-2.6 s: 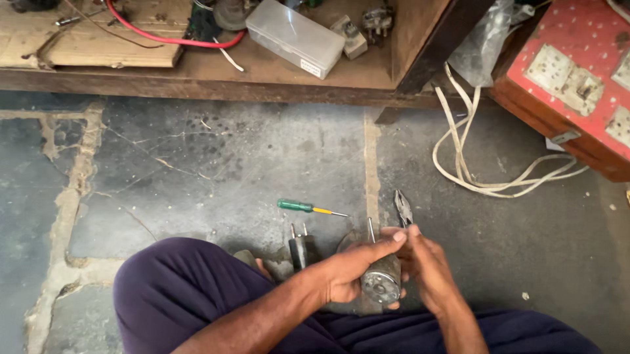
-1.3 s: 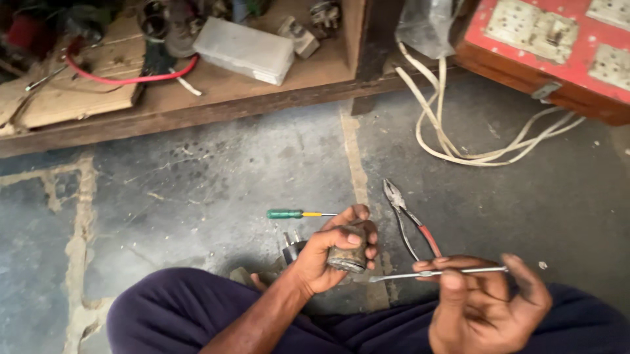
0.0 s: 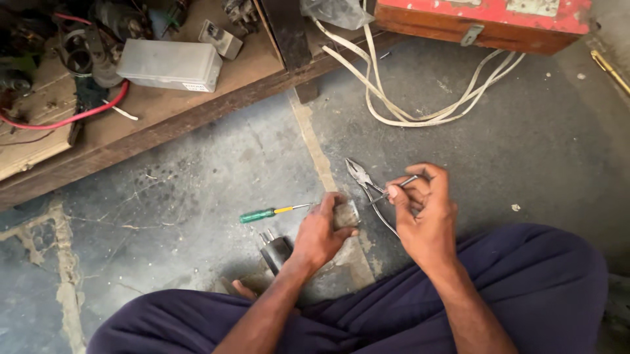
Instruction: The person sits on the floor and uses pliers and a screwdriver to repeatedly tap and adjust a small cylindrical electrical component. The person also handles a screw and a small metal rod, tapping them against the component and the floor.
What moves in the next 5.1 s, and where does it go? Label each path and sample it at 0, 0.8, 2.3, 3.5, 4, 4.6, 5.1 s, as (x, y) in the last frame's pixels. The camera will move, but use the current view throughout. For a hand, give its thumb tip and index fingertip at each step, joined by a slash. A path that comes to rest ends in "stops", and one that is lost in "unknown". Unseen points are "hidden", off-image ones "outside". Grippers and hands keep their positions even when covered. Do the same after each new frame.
thin metal rod: (396, 188) (384, 189) (388, 189) (384, 195) (375, 198) (360, 191) hidden
red-handled pliers: (368, 187) (368, 187) (532, 162) (407, 207) (398, 204) (412, 195) (374, 188)
left hand: (356, 231)/(340, 199) (372, 212)/(371, 194) (372, 208)/(375, 198) (368, 209)/(370, 197) (364, 208)/(368, 194) (351, 202)/(355, 191) (350, 227)/(356, 193)
right hand: (394, 188)/(411, 167) (383, 191)/(396, 173) (486, 229)/(534, 207) (426, 246)/(449, 207) (419, 245)/(440, 191) (413, 230)/(431, 187) (372, 221)/(393, 172)

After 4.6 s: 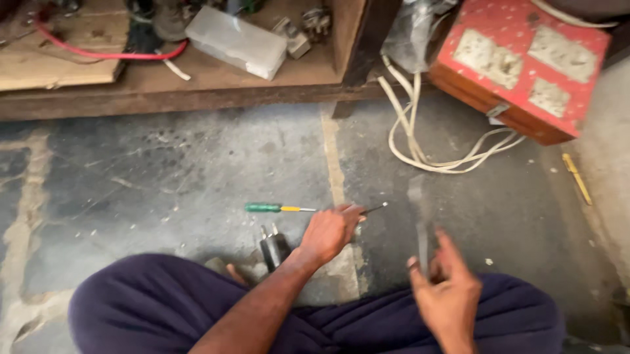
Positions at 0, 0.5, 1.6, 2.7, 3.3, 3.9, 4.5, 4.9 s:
silver cylindrical motor: hidden (354, 226) (345, 218) (341, 212) (352, 205) (361, 218) (359, 220) (358, 226)
thin metal rod: (371, 209) hidden (380, 224) (360, 229) (370, 225) (425, 225) (427, 221) (417, 235)
red-handled pliers: (423, 224) (384, 212) stops
left hand: (361, 217)/(365, 209) (349, 240)/(364, 211) (359, 237)/(336, 213) (353, 220)/(336, 198) (363, 216)/(352, 189) (381, 233)/(378, 205) (363, 238)/(368, 204) (359, 244)/(365, 211)
right hand: (412, 256)/(438, 223) (374, 239)/(404, 202) (398, 233)/(393, 222) (372, 240)/(380, 252) (381, 239)/(396, 249) (434, 228)/(434, 249) (424, 227)/(432, 222) (417, 237)/(418, 229)

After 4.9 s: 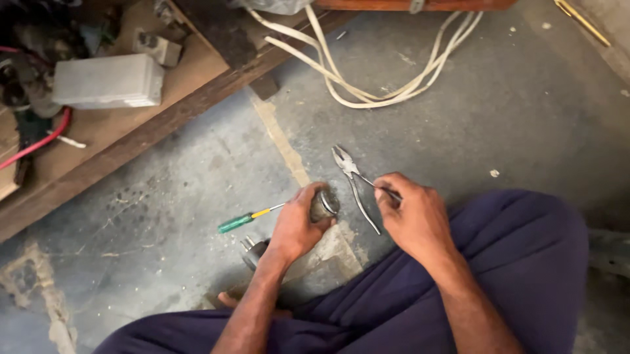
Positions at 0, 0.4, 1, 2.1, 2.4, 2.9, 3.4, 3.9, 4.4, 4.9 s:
silver cylindrical motor: (324, 205) (321, 203) (324, 204) (348, 195) (351, 194) (348, 201) hidden hidden hidden hidden
thin metal rod: (379, 189) (377, 188) (373, 182) (373, 171) (360, 178) (349, 174) (352, 177) (354, 178) (356, 180) (356, 190)
red-handled pliers: (353, 177) (353, 177) (353, 177) (353, 177) (353, 177) (349, 177) (384, 144) (379, 178) (416, 165) (420, 162)
left hand: (334, 221)/(324, 185) (329, 224)/(326, 187) (332, 227)/(330, 187) (352, 210)/(352, 173) (353, 185)/(355, 179) (352, 187)/(349, 184) (352, 192)/(347, 191) (355, 196)/(352, 193) (354, 196)/(347, 197) (355, 197)/(348, 198)
right hand: (379, 192)/(379, 182) (374, 195)/(372, 184) (373, 184)/(376, 178) (372, 171)/(372, 171) (366, 187)/(376, 168) (370, 217)/(375, 187) (384, 164)/(382, 158) (384, 220)/(401, 159) (400, 210)/(433, 167) (415, 207)/(460, 157)

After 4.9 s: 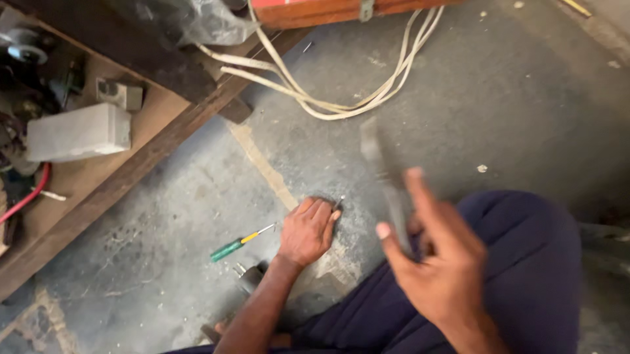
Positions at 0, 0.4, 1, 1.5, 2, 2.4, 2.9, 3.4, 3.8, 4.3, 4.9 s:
silver cylindrical motor: hidden (325, 217) hidden hidden hidden (318, 207) (322, 215) (315, 220) (309, 224) (313, 222) hidden
thin metal rod: (338, 205) (326, 192) (329, 199) (338, 201) (339, 201) (309, 185) (306, 196) (350, 206) (359, 219) (331, 227) (317, 207)
red-handled pliers: (384, 179) (391, 171) (390, 169) (368, 197) (382, 185) (398, 165) (380, 173) (345, 195) (325, 203) stops
left hand: (337, 212)/(330, 213) (327, 206)/(332, 193) (330, 211)/(334, 202) (331, 218)/(336, 204) (330, 221)/(333, 208) (314, 198)/(321, 192) (310, 196)/(316, 189) (329, 225)/(333, 204) (326, 241)/(301, 207) (324, 241)/(308, 203) (314, 222)/(316, 206)
right hand: (386, 227)/(421, 172) (376, 217)/(399, 172) (375, 213)/(403, 167) (365, 235)/(384, 176) (391, 240)/(418, 187) (382, 217)/(416, 165) (368, 214)/(398, 164) (343, 221)/(354, 188) (345, 224)/(342, 215) (331, 231)/(325, 220) (332, 232)/(333, 194)

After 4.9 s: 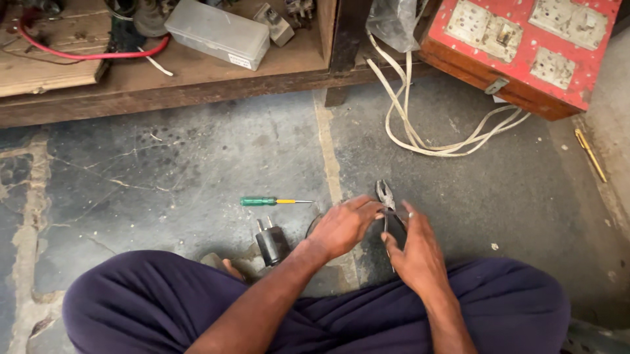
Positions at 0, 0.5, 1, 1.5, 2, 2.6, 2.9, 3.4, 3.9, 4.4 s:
thin metal rod: (382, 208) (388, 209) (390, 208) (390, 211) (388, 214) (384, 215) (367, 188) (369, 204) (363, 218) (358, 234)
red-handled pliers: (389, 208) (390, 212) (506, 210) (528, 242) (556, 257) (444, 248) (444, 211) (401, 204) stops
left hand: (374, 218)/(380, 207) (375, 220)/(380, 213) (374, 219)/(379, 210) (369, 223)/(378, 218) (372, 224)/(377, 218) (367, 221)/(375, 215) (357, 207)/(356, 203) (334, 245)/(345, 222) (335, 257)/(341, 223) (346, 258)/(338, 223)
right hand: (381, 234)/(399, 206) (389, 250)/(407, 225) (457, 254)/(483, 230) (473, 261)/(529, 235) (463, 265)/(511, 238) (420, 254)/(443, 254) (422, 230)/(448, 205) (386, 234)/(393, 197) (364, 241)/(381, 239) (359, 242)/(378, 241)

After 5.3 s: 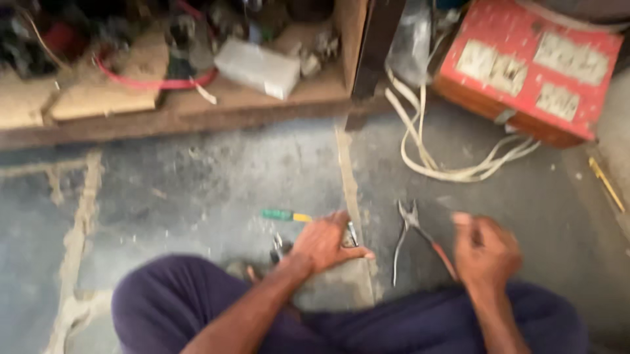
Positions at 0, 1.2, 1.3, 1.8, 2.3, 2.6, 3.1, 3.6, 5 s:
silver cylindrical motor: (348, 236) (351, 226) (358, 228) (358, 228) (358, 228) (362, 241) (356, 244) (359, 244) hidden
thin metal rod: (455, 208) (394, 223) (394, 224) (395, 221) (411, 225) (400, 228) (398, 236) (419, 246) (376, 233)
black cylindrical motor with prongs: (282, 253) (282, 253) (282, 253) (282, 253) (315, 238) (317, 237) (318, 242) (314, 243) (308, 244)
left hand: (371, 254)/(346, 222) (373, 231)/(352, 211) (377, 237)/(357, 213) (381, 239)/(363, 211) (378, 241)/(359, 211) (369, 261)/(364, 227) (357, 256)/(360, 222) (355, 217)/(366, 243) (371, 235)/(377, 222)
right hand: (453, 213)/(463, 233) (397, 233)/(392, 225) (398, 233)/(393, 225) (395, 233)/(393, 225) (406, 225)/(403, 217) (404, 227)/(402, 223) (399, 233)/(400, 232) (432, 249)/(429, 240) (376, 247)/(378, 230)

